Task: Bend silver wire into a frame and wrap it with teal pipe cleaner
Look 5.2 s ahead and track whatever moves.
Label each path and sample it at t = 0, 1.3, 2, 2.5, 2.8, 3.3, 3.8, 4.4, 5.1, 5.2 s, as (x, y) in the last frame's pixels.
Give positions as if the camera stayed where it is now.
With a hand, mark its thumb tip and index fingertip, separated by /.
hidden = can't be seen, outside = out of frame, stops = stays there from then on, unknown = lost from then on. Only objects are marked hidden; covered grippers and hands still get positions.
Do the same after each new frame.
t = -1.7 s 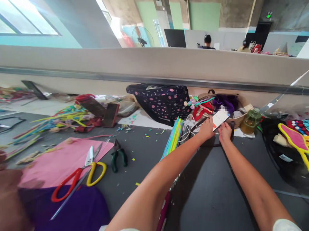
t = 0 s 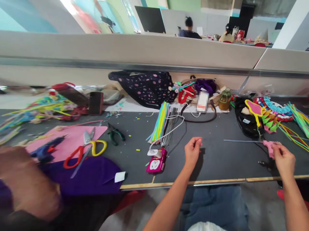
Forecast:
bundle of silver wires: (170, 128) (166, 127) (178, 126) (179, 132) (181, 133) (181, 132) (179, 130) (178, 131) (181, 134) (181, 134)
left hand: (200, 139)/(202, 140) (175, 171)/(179, 167) (181, 159)/(184, 156) (182, 149)/(179, 138) (182, 145)/(179, 135) (185, 143)/(183, 138) (187, 141)/(184, 135) (180, 139)/(179, 135) (181, 142)/(179, 136) (180, 142)/(179, 136)
right hand: (272, 146)/(272, 148) (163, 139)/(163, 136) (181, 134)/(181, 129) (181, 134)/(183, 132) (186, 136)/(187, 137) (189, 138)/(187, 138) (188, 137)/(185, 139) (184, 138)/(185, 138) (187, 139)/(185, 141) (186, 139)/(185, 141)

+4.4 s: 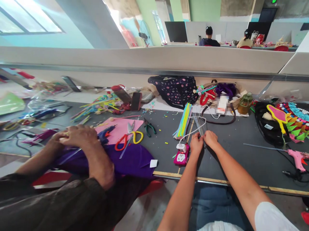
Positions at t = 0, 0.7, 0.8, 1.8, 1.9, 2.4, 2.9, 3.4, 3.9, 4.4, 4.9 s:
single silver wire: hidden hidden hidden (212, 154) (211, 154) (206, 155) (221, 153) (230, 142) (229, 144) (225, 150) (226, 149)
single silver wire: hidden hidden hidden hidden hidden hidden hidden (227, 142) (223, 141) (203, 149) hidden
left hand: (201, 137)/(200, 133) (202, 140)/(200, 134) (202, 140)/(201, 134) (212, 144)/(211, 144) (211, 145)/(210, 144) (208, 150)/(207, 149) (224, 150)/(223, 151) (233, 136)/(230, 139) (227, 133)/(225, 136) (205, 143)/(205, 142) (212, 136)/(212, 137)
right hand: (205, 136)/(205, 136) (207, 138)/(206, 139) (207, 138)/(206, 139) (214, 152)/(214, 156) (215, 149)/(214, 152) (209, 142)/(209, 143) (221, 138)/(223, 141) (233, 130)/(233, 133) (232, 130)/(232, 133) (226, 135)/(227, 138) (226, 134)/(227, 137)

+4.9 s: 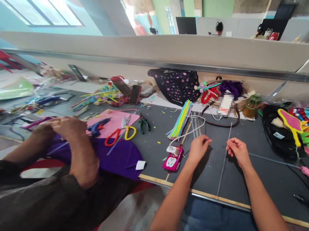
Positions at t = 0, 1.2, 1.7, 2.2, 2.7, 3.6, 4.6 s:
single silver wire: (225, 158) (226, 152) (227, 151) (228, 155) (227, 158) (232, 155) (230, 156)
single silver wire: hidden (226, 152) (224, 153) (210, 155) (199, 147) hidden hidden
left hand: (210, 141)/(210, 142) (231, 145)/(229, 147) (230, 144)/(227, 146) (216, 141)/(217, 138) (198, 135)/(199, 136) (237, 151)/(232, 151) (235, 148)/(233, 149)
right hand: (227, 141)/(228, 144) (232, 139)/(232, 145) (233, 140)/(233, 145) (233, 138)/(232, 140) (228, 140)/(229, 141) (235, 137)/(235, 139) (234, 140)/(235, 140)

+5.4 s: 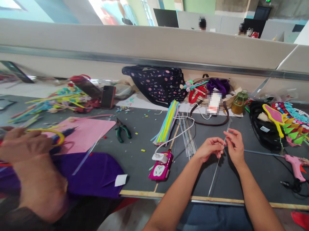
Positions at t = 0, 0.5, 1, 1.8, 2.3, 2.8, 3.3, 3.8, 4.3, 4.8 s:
left hand: (225, 148)/(225, 145) (224, 150)/(225, 147) (225, 153)/(225, 150) (224, 153)/(225, 150) (225, 151)/(225, 149) (222, 148)/(222, 147) (224, 154)/(227, 150) (223, 157)/(227, 151) stops
right hand: (228, 139)/(225, 133) (231, 140)/(226, 135) (231, 139)/(227, 139) (226, 136)/(227, 137) (226, 136)/(227, 137) (232, 136)/(229, 133) (233, 137)/(227, 136) stops

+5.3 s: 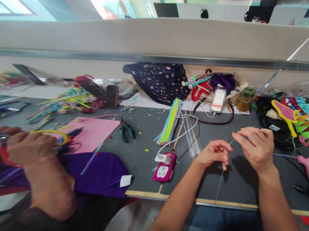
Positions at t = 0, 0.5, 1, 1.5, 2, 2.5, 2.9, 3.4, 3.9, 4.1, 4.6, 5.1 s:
single silver wire: (225, 157) (225, 156) (224, 155) (223, 155) (222, 155) (222, 155) (221, 155) stops
left hand: (227, 160)/(231, 151) (225, 159)/(229, 150) (224, 158)/(228, 148) (224, 157)/(227, 148) (223, 157)/(226, 148) (222, 156)/(225, 146) (221, 156)/(225, 146) (220, 155)/(224, 145) (220, 153)/(223, 144) (221, 153)/(224, 143) (219, 158)/(225, 143) (218, 161)/(227, 145)
right hand: (240, 136)/(233, 136) (239, 136)/(231, 134) (237, 135)/(232, 133) (236, 136)/(232, 131) (239, 135)/(234, 131) (239, 135)/(234, 131) (239, 135)/(234, 131) (241, 136)/(235, 130) (241, 134)/(237, 127) (247, 132)/(249, 122) (247, 133)/(240, 129) (248, 137)/(236, 132)

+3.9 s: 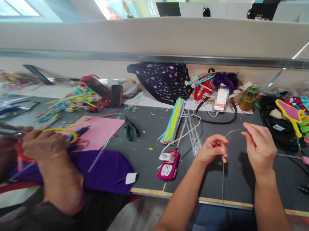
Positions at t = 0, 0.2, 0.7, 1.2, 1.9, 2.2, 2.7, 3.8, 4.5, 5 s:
single silver wire: (224, 153) (224, 153) (224, 153) (223, 153) (225, 153) (224, 153) (222, 152) (220, 145) (222, 146) (222, 146)
left hand: (224, 152)/(227, 143) (225, 152)/(228, 142) (223, 157)/(229, 142) (222, 160)/(231, 145) (224, 153)/(227, 151) (223, 152)/(224, 149) (221, 149)/(220, 148) (220, 141)/(220, 142) (222, 139)/(222, 139) (221, 140)/(222, 139)
right hand: (245, 133)/(242, 126) (252, 131)/(254, 122) (251, 132)/(244, 128) (253, 136)/(240, 131) (245, 136)/(239, 133) (243, 136)/(238, 134) (241, 137)/(237, 134) (242, 152)/(241, 151) (226, 164)/(223, 160) (227, 162)/(223, 157)

